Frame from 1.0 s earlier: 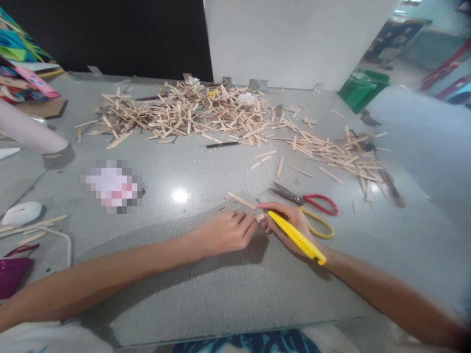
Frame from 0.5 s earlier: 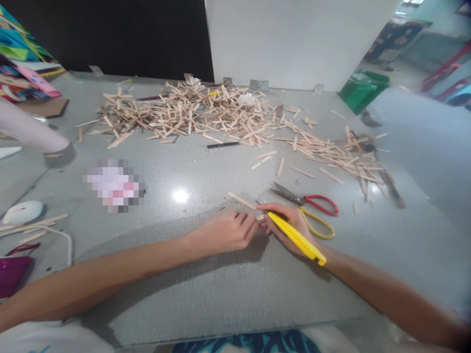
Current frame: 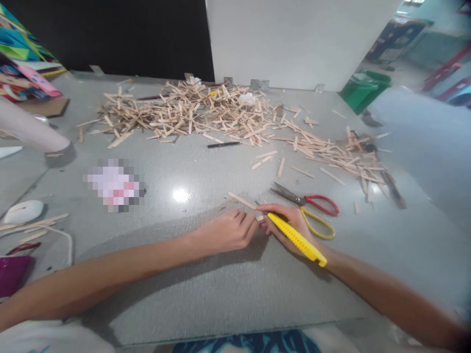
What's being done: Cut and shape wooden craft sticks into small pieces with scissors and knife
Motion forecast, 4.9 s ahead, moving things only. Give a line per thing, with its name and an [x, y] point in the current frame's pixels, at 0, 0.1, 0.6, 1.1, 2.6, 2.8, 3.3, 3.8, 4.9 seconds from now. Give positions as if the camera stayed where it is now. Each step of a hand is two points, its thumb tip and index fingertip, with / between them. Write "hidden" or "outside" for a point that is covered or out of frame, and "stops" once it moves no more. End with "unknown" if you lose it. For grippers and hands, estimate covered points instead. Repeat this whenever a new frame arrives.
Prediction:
left hand: [249, 227]/[246, 226] [248, 226]/[247, 225] [248, 223]/[247, 223] [243, 218]/[248, 218] [254, 213]/[247, 216] [254, 217]/[243, 228] [249, 214]/[248, 219] stops

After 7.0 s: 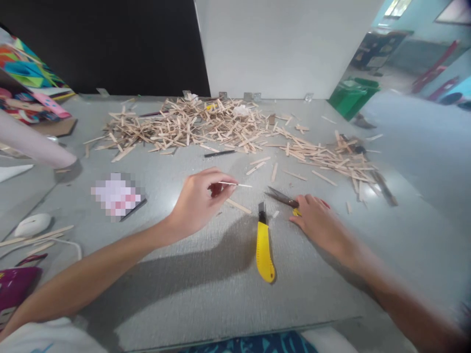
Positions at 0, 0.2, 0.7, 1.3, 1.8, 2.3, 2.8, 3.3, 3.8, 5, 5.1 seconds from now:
scissors with red and yellow handles: [295, 204] [295, 204] [297, 203] [288, 196] [281, 220] [274, 234] [272, 236] stops
notched wooden craft stick: [235, 184] [235, 181] [228, 172] [227, 170] [236, 189] [237, 183] [242, 186] [242, 186] [242, 186] [238, 196] [238, 196]
left hand: [233, 185]/[237, 187] [235, 180]/[236, 185] [229, 172]/[228, 161] [231, 167]/[237, 155] [243, 184]/[251, 172] [246, 201]/[254, 157] [247, 209]/[255, 174] [246, 206]/[256, 172] [243, 203]/[256, 174] [233, 212]/[256, 193] [233, 212]/[256, 194]
right hand: [292, 216]/[295, 208] [296, 211]/[297, 208] [315, 210]/[306, 210] [281, 209]/[293, 203] [292, 230]/[289, 249] [287, 253]/[284, 265] [286, 253]/[289, 272] [283, 248]/[288, 270] [285, 247]/[285, 268] [276, 250]/[280, 270] [274, 252]/[279, 272]

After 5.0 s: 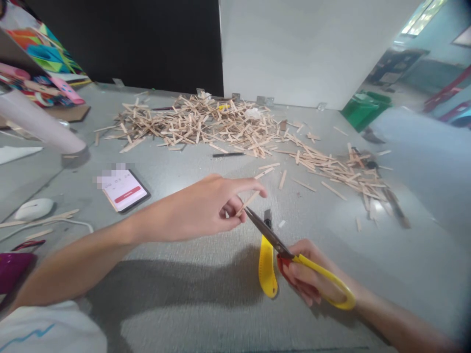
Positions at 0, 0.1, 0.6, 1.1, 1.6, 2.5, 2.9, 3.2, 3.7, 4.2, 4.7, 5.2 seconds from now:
scissors with red and yellow handles: [287, 254] [287, 254] [290, 254] [296, 248] [293, 248] [292, 249] [292, 250] [292, 249] [292, 250] [290, 249] stops
notched wooden craft stick: [249, 202] [249, 202] [250, 201] [251, 192] [253, 195] [254, 192] [254, 191] [253, 193] [253, 193] [255, 190] [255, 195] [255, 194]
left hand: [242, 218]/[267, 200] [242, 219]/[267, 201] [246, 217]/[274, 198] [256, 214]/[270, 183] [252, 209]/[275, 186] [254, 212]/[268, 183] [255, 209]/[272, 176] [254, 210]/[268, 186] [254, 213]/[269, 181] [255, 211]/[270, 179] [250, 211]/[265, 202] [252, 212]/[268, 202]
right hand: [285, 264]/[285, 285] [281, 266]/[284, 287] [288, 257]/[307, 292] [304, 256]/[300, 285] [292, 258]/[304, 287] [284, 259]/[301, 286] [284, 259]/[302, 287] [284, 261]/[302, 287] [283, 257]/[304, 289] [289, 258]/[298, 282] [280, 255]/[305, 283] [289, 252]/[306, 285]

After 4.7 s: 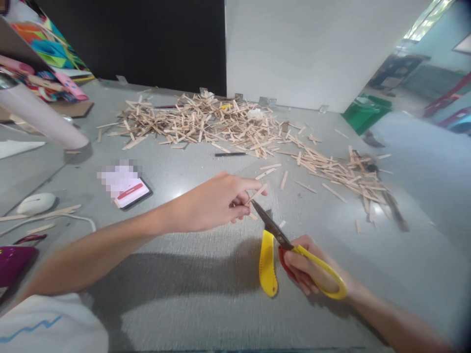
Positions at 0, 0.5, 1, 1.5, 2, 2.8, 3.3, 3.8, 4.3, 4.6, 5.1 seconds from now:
scissors with red and yellow handles: [288, 246] [290, 248] [289, 247] [288, 250] [298, 247] [302, 250] [308, 250] [308, 254] [303, 253] stops
notched wooden craft stick: [257, 194] [257, 193] [250, 201] [248, 209] [267, 183] [269, 180] [273, 183] [274, 183] [281, 191] stops
left hand: [252, 210]/[267, 202] [254, 211]/[270, 202] [246, 211]/[259, 211] [248, 215]/[260, 222] [257, 184]/[251, 207] [262, 194]/[261, 194] [262, 197]/[264, 207] [265, 196]/[269, 197] [275, 204]/[276, 201] [276, 203]/[266, 206] [274, 204]/[268, 207]
right hand: [280, 254]/[304, 283] [289, 251]/[305, 284] [286, 259]/[309, 282] [282, 260]/[315, 289] [298, 257]/[315, 290] [307, 268]/[303, 286] [314, 266]/[299, 289] [314, 267]/[296, 275] [282, 265]/[304, 274] stops

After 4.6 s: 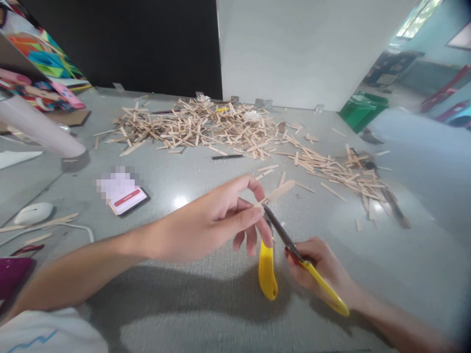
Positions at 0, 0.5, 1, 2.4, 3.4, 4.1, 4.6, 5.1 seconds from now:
yellow utility knife: [267, 262] [267, 262] [267, 262] [267, 262] [269, 261] [284, 220] [287, 215] [288, 214]
scissors with red and yellow handles: [299, 256] [298, 256] [300, 254] [300, 245] [295, 202] stops
notched wooden craft stick: [276, 194] [276, 195] [279, 192] [278, 180] [236, 196] [238, 199] [251, 247] [222, 170]
plain wooden craft stick: [242, 214] [242, 214] [242, 214] [242, 214] [242, 214] [247, 211] [260, 254] [229, 174]
left hand: [271, 206]/[261, 209] [269, 207]/[263, 209] [269, 202]/[259, 211] [269, 195]/[264, 210] [233, 187]/[222, 193] [238, 208]/[232, 212] [244, 246]/[239, 254] [231, 179]/[229, 175]
right hand: [280, 267]/[306, 275] [279, 269]/[307, 275] [281, 260]/[308, 272] [284, 250]/[300, 265] [278, 240]/[261, 234] [299, 212]/[293, 203] [300, 209]/[297, 202] [302, 209]/[297, 201]

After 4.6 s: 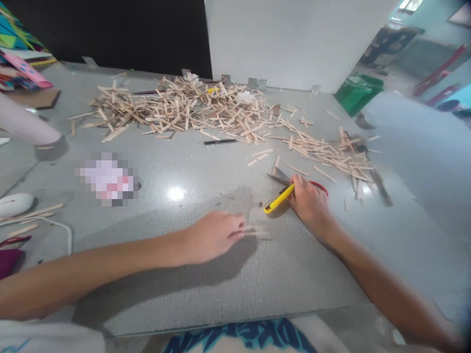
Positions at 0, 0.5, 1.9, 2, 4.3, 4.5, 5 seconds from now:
yellow utility knife: [280, 198] [281, 197] [302, 235] [302, 235] [294, 252] [294, 248] [283, 256]
notched wooden craft stick: [247, 228] [215, 155] [255, 199] [255, 200] [249, 202] stops
plain wooden craft stick: [255, 234] [223, 159] stops
left hand: [240, 228]/[235, 235] [225, 164]/[223, 161] [258, 208]/[262, 205] [258, 209]/[260, 207] [255, 219]/[253, 216] [254, 216]/[254, 214] [249, 229]/[256, 212]
right hand: [293, 193]/[290, 186] [295, 192]/[291, 185] [268, 216]/[263, 209] [268, 216]/[263, 209] [264, 226]/[255, 215] [265, 223]/[255, 214] [261, 228]/[248, 216]

